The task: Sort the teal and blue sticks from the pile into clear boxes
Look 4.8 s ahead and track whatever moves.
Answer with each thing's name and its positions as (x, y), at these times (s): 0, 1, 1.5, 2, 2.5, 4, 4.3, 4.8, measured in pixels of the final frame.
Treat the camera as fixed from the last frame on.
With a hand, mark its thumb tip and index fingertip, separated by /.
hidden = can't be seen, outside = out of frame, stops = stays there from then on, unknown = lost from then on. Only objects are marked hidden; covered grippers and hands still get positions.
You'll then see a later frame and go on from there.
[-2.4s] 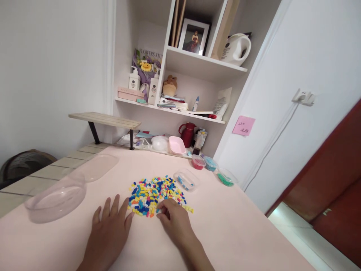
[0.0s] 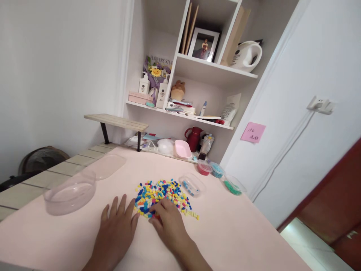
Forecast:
teal and white stick: (151, 216) (151, 219) (175, 201) (189, 180) hidden hidden hidden hidden
right hand: (153, 220)/(149, 213) (154, 220)/(150, 218) (180, 198)/(177, 199) (192, 182)/(188, 180) (185, 205)/(175, 204) (180, 200)/(173, 199) (180, 201)/(174, 201) (176, 201)/(172, 200)

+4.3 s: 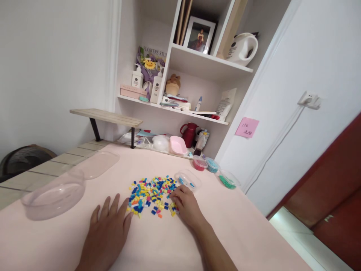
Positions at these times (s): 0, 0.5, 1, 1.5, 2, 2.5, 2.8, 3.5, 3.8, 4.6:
teal and white stick: (169, 196) (169, 196) (191, 183) hidden hidden hidden hidden hidden hidden hidden
right hand: (175, 197)/(169, 198) (172, 197)/(167, 197) (193, 179)/(190, 179) (187, 189)/(182, 190) (183, 195)/(177, 195) (183, 195)/(178, 197) (183, 196)/(178, 196) (184, 197)/(178, 197) (184, 198)/(178, 197) (183, 200)/(177, 199)

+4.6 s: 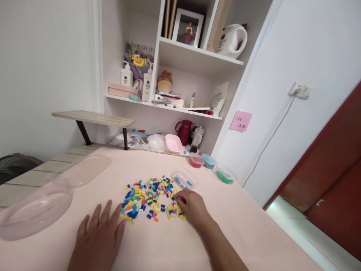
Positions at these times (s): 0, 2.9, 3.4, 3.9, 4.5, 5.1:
teal and white stick: (174, 198) (192, 181) (200, 175) hidden hidden hidden
right hand: (180, 201)/(174, 200) (193, 182)/(191, 182) (199, 176)/(197, 175) (193, 178)/(188, 178) (133, 234)/(124, 227) (174, 197)/(168, 199)

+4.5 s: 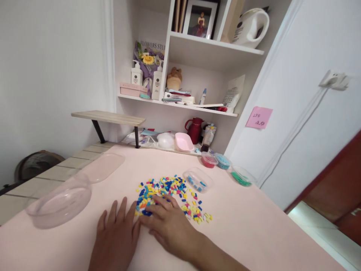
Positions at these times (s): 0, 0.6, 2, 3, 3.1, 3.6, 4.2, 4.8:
teal and white stick: hidden hidden (175, 213) (207, 170) hidden hidden hidden hidden
right hand: (148, 232)/(139, 224) (188, 197)/(181, 198) (179, 203)/(173, 207) (210, 172)/(206, 170) (204, 176)/(199, 174) (173, 205)/(167, 203) (173, 208)/(169, 202) (175, 204)/(172, 207)

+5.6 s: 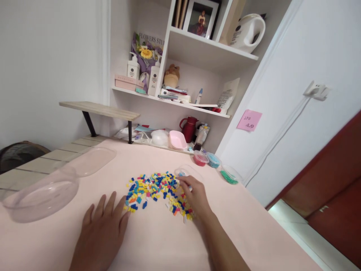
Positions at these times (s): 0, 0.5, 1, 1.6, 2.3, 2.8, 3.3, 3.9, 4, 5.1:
right hand: (182, 182)/(176, 180) (173, 188)/(168, 194) (171, 191)/(165, 189) (171, 194)/(166, 197) (169, 206)/(167, 207) (164, 213)/(163, 205) (167, 207)/(170, 209) (166, 208)/(164, 204) (166, 208)/(164, 205) (149, 205)/(141, 201)

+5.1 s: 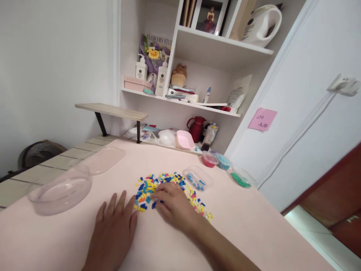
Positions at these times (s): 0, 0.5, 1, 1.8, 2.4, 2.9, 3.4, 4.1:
teal and white stick: hidden hidden hidden hidden (165, 194) (202, 169) hidden hidden
right hand: (158, 203)/(151, 199) (152, 205)/(151, 207) (174, 191)/(163, 192) (170, 196)/(162, 198) (171, 197)/(167, 196) (203, 170)/(201, 169) (202, 197)/(197, 184) (165, 206)/(154, 193)

